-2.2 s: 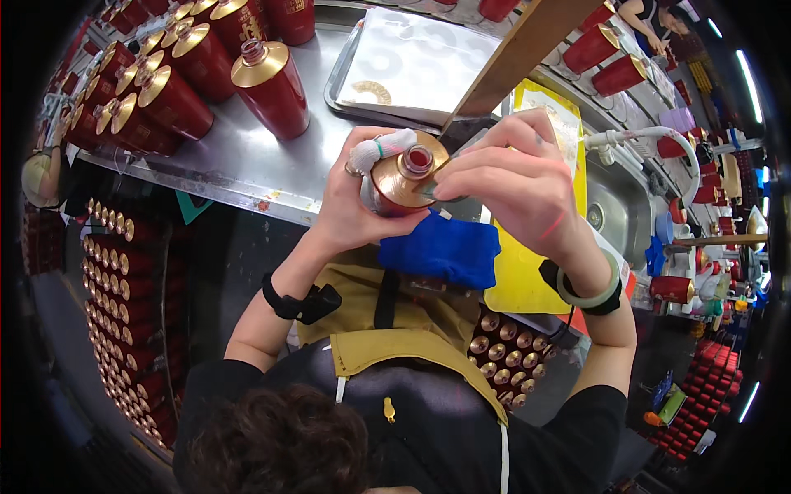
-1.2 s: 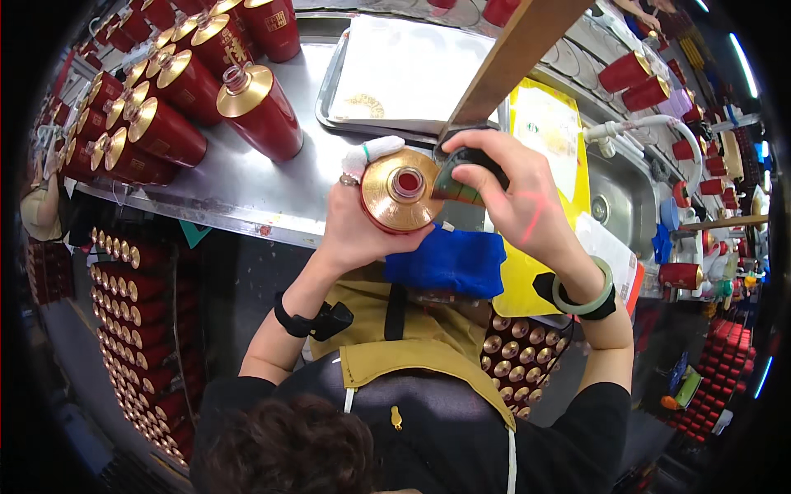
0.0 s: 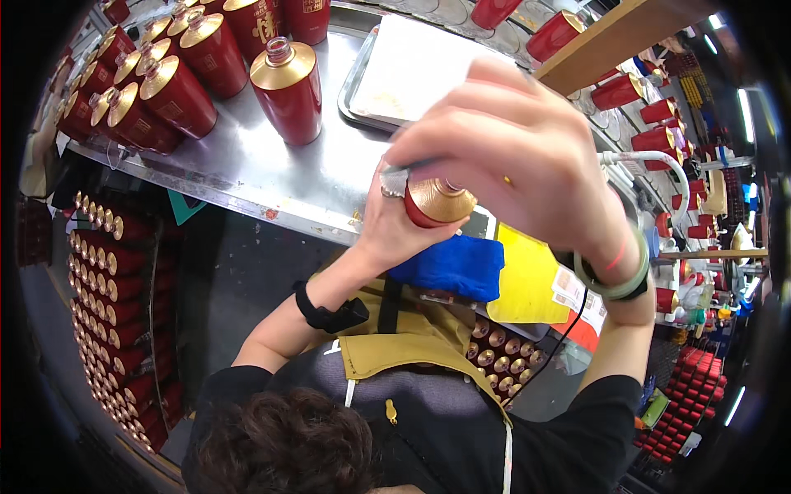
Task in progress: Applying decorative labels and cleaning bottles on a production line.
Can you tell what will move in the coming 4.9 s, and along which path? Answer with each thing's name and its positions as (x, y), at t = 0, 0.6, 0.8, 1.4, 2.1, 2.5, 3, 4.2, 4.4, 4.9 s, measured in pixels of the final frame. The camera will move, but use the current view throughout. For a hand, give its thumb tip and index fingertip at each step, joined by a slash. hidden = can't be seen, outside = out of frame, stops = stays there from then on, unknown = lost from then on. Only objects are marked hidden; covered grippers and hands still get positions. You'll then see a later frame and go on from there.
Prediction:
red bottle with gold top: (439, 201) (433, 187) (438, 183) (424, 159) (478, 232) (485, 217) (498, 217) (501, 232) stops
small dark green scraper: (414, 164) (433, 216) (438, 232) (449, 265) (527, 236) (551, 227) hidden (229, 193) (225, 193) (219, 192)
left hand: (459, 226)/(436, 160) (447, 218)/(423, 151) (460, 212)/(426, 145) (440, 188)/(411, 129) (486, 179)/(479, 167) (502, 237)/(482, 161) (513, 246)/(495, 173) (212, 179)/(187, 187) (210, 179)/(186, 185) (264, 165)/(248, 167)
right hand: (440, 182)/(419, 163) (464, 255)/(448, 253) (468, 249)/(456, 245) (477, 256)/(471, 252) (496, 224)/(515, 188) (542, 215)/(537, 211) (594, 198)/(589, 188) (227, 191)/(201, 183) stops

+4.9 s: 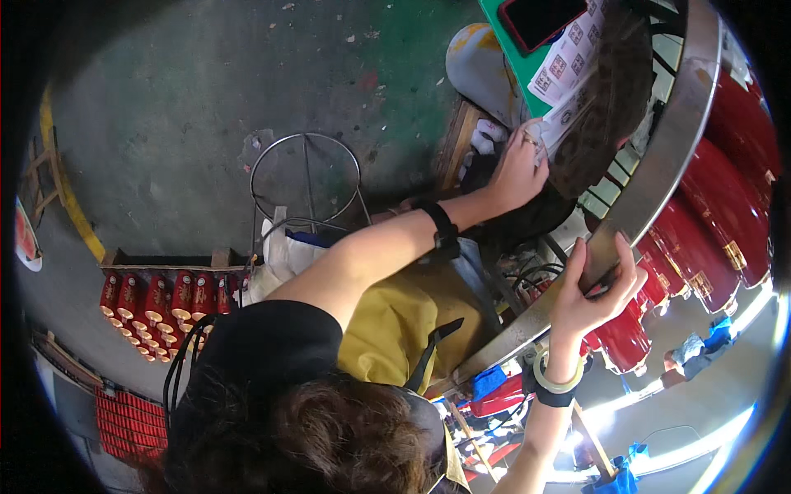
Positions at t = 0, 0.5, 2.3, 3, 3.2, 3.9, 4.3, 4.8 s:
stack of gold-lettered decal sheets: (599, 117) (597, 101) (597, 101) (594, 87) (596, 89) (595, 103) (594, 104) (602, 85)
left hand: (544, 157)/(543, 124) (559, 170)/(550, 136) (628, 160)/(620, 139) (614, 148)/(599, 112) (595, 153)/(573, 119) (627, 168)/(617, 151) (625, 171)/(613, 151) (591, 142)/(587, 123)
right hand: (584, 243)/(619, 235) (585, 249)/(619, 241) (583, 262)/(616, 255) (580, 266)/(614, 257) (582, 264)/(613, 255) (584, 262)/(613, 253) (585, 259)/(613, 252) (577, 257)/(609, 250)

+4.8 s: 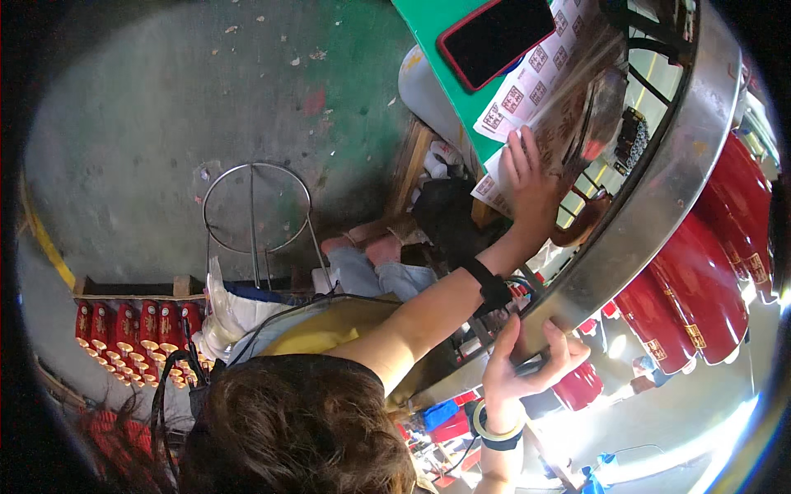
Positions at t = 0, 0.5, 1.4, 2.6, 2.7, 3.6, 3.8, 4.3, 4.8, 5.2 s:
small dark green scraper: (530, 366) (530, 364) (529, 364) (528, 360) (528, 359) (528, 355) (527, 355) (523, 352) stops
stack of gold-lettered decal sheets: (566, 117) (568, 111) (567, 114) (570, 115) (569, 115) (563, 120) (558, 130) (551, 136) (548, 150) (546, 150)
left hand: (549, 175)/(546, 153) (550, 166)/(539, 149) (550, 175)/(541, 157) (558, 164)/(554, 127) (558, 165)/(553, 130) (558, 161)/(559, 148) (568, 185)/(577, 171) (528, 152)/(521, 129) (526, 150)/(519, 139) (527, 154)/(518, 135)
right hand: (517, 320)/(549, 321) (519, 321)/(548, 321) (518, 320)/(548, 320) (514, 314)/(542, 315) (514, 314)/(543, 315) (516, 316)/(545, 313) stops

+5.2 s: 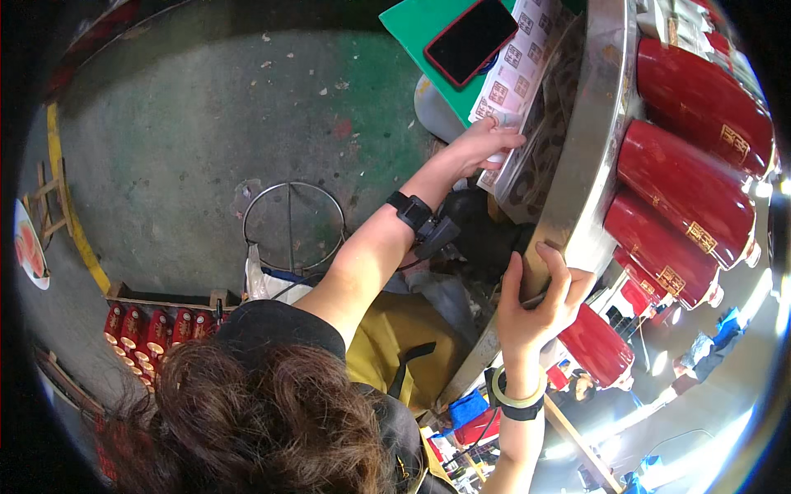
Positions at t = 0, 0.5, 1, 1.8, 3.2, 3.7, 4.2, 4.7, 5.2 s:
small dark green scraper: (533, 300) (525, 291) (500, 249) (474, 208) (371, 287) (361, 337) (366, 377) (329, 324) (345, 299)
smartphone in red case: (471, 41) (471, 41) (471, 41) (471, 41) (471, 41) (471, 41) (471, 41) (492, 28) (482, 15)
stack of gold-lettered decal sheets: (540, 136) (520, 135) (503, 115) (495, 174) (439, 116) (412, 100) (276, 197) (336, 246) (387, 223)
left hand: (522, 140)/(515, 129) (554, 167)/(561, 150) (483, 144)/(484, 111) (513, 168)/(526, 143) (486, 169)/(493, 139) (480, 172)/(491, 142) (420, 141)/(394, 103) (474, 40)/(443, 7) (456, 21)/outside
right hand: (522, 259)/(542, 248) (520, 257)/(541, 243) (510, 256)/(535, 246) (500, 206)/(494, 187) (382, 250)/(369, 238) (379, 299)/(363, 288) (361, 352)/(345, 328) (331, 296)/(327, 283) (367, 271)/(364, 266)

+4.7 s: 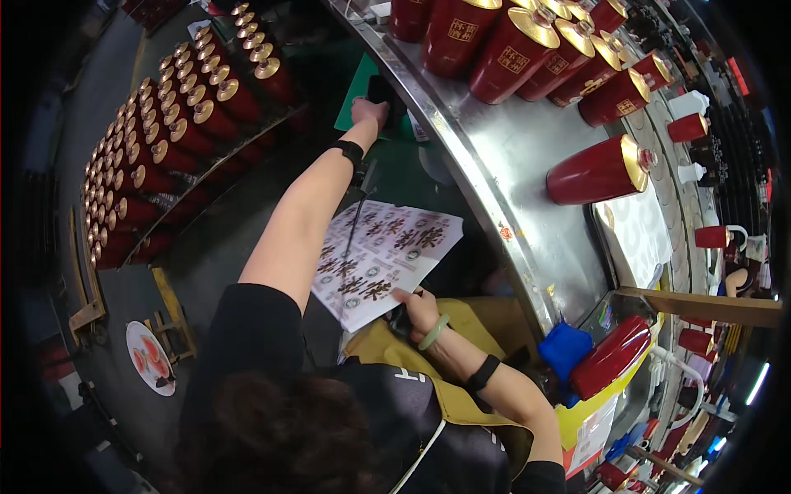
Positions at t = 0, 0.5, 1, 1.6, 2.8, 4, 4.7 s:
small dark green scraper: (400, 321) (421, 311) (422, 310) (438, 304) (444, 321) hidden hidden
smartphone in red case: (379, 91) (378, 91) (378, 91) (382, 107) stops
stack of gold-lettered decal sheets: (377, 253) (422, 239) (415, 262) (419, 259) (328, 258) (373, 191) (578, 294)
left hand: (388, 104)/(365, 103) (382, 104)/(368, 97) (390, 100)/(358, 93) (349, 248)/(351, 262) (266, 237)/(264, 225) (80, 286)/(74, 264) (542, 22)/outside
right hand: (390, 292)/(387, 287) (426, 281)/(426, 281) (424, 279)/(418, 281) (436, 270)/(432, 268) (422, 290)/(418, 277) (457, 361)/(469, 351) (620, 396)/(635, 356)

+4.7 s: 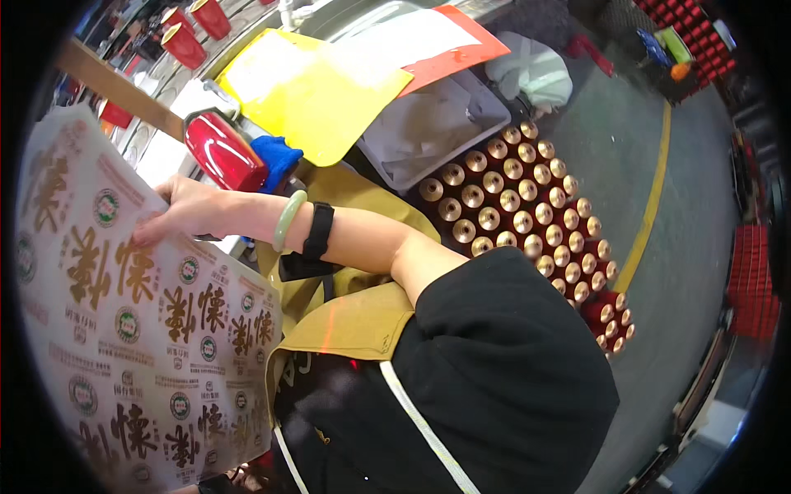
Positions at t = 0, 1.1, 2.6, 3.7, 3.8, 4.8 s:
small dark green scraper: hidden hidden (254, 224) (243, 241) (240, 249) hidden
stack of gold-lettered decal sheets: (142, 315) (155, 301) (165, 307) (134, 332) (133, 337) outside
smaller batch of gold-lettered decal sheets: hidden hidden (78, 368) (81, 416) (82, 418) (272, 407)
left hand: (102, 392)/(89, 372) (66, 356)/(62, 320) (112, 410)/(79, 354) (117, 436)/(100, 449) (126, 447)/(112, 459) (253, 458)/(234, 456)
right hand: (147, 240)/(142, 226) (197, 205)/(197, 203) (206, 212)/(204, 210) (197, 228)/(197, 224) (193, 233)/(194, 228) unknown

